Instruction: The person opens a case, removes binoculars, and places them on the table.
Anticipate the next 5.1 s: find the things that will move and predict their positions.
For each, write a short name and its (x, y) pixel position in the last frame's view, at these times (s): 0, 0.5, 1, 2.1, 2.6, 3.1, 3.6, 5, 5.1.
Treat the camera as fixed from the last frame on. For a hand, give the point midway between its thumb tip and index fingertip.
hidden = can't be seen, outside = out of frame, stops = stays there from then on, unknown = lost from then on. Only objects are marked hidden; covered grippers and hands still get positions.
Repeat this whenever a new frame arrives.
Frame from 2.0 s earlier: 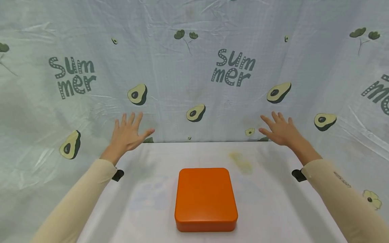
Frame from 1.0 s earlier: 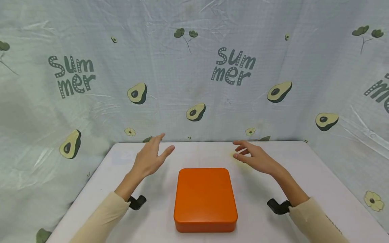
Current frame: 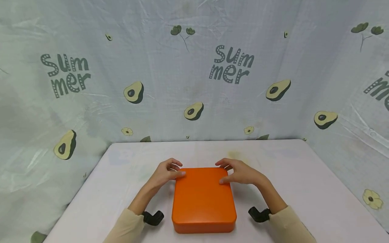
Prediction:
left hand: (181, 169) (181, 170) (179, 170) (177, 176) (178, 175) (178, 174) (180, 179) (179, 171) (179, 171)

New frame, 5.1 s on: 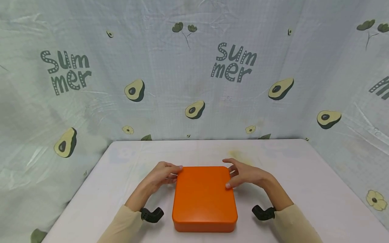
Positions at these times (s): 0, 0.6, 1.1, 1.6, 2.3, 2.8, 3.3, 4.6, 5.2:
orange square case lid: (205, 194) (205, 195) (205, 195) (204, 195) (202, 186) (201, 178) stops
orange square case base: (205, 227) (205, 229) (205, 229) (204, 228) (203, 218) (201, 207) stops
left hand: (180, 170) (179, 171) (180, 173) (180, 175) (178, 169) (177, 167) (177, 171) (179, 170) (177, 180)
right hand: (221, 173) (222, 179) (222, 179) (225, 173) (220, 166) (222, 164) (220, 170) (220, 189) (218, 191)

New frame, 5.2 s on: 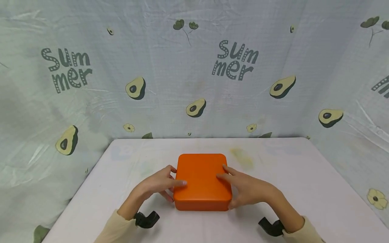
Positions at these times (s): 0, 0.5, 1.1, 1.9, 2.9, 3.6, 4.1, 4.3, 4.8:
left hand: (179, 178) (177, 176) (177, 175) (179, 176) (179, 174) (181, 170) (180, 171) stops
right hand: (219, 189) (223, 172) (225, 174) (227, 181) (226, 181) (225, 174) (224, 172) (225, 172) (223, 176)

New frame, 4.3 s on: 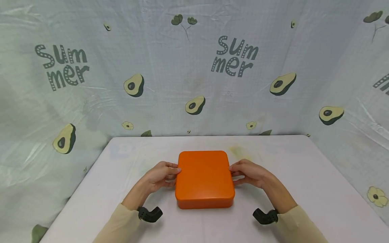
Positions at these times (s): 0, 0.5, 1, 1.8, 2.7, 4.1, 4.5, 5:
orange square case lid: (205, 175) (203, 176) (203, 177) (203, 180) (204, 180) (203, 170) (201, 158) (200, 143)
orange square case base: (205, 204) (202, 208) (201, 207) (201, 213) (202, 213) (202, 192) stops
left hand: (179, 169) (177, 169) (176, 169) (176, 172) (176, 174) (175, 163) (174, 153) (172, 139)
right hand: (224, 171) (223, 174) (223, 175) (223, 178) (224, 178) (225, 166) (225, 157) (220, 145)

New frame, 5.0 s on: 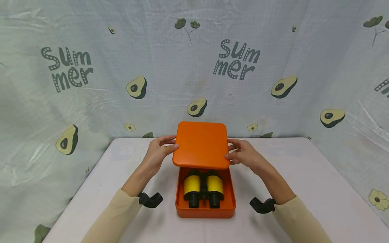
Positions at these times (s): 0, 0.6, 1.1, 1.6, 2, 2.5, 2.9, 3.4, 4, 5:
orange square case lid: (202, 144) (201, 134) (198, 137) (197, 145) (196, 149) stops
left hand: (174, 141) (177, 136) (176, 140) (176, 149) (175, 153) (175, 154) (174, 155) (173, 152) (176, 143) (190, 170)
right hand: (222, 147) (220, 135) (214, 139) (213, 148) (211, 151) (212, 151) (212, 152) (213, 145) (217, 141) (211, 170)

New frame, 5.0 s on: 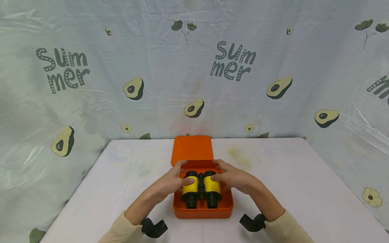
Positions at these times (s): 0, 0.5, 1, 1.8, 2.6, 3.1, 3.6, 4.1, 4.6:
yellow and black binoculars: (201, 188) (201, 188) (202, 188) (203, 178) (202, 168) (203, 165) (203, 163) stops
left hand: (188, 170) (191, 174) (191, 179) (190, 173) (188, 163) (188, 160) (187, 160) stops
right hand: (208, 170) (207, 173) (206, 175) (209, 167) (213, 162) (215, 158) (215, 157) (215, 156) (216, 154)

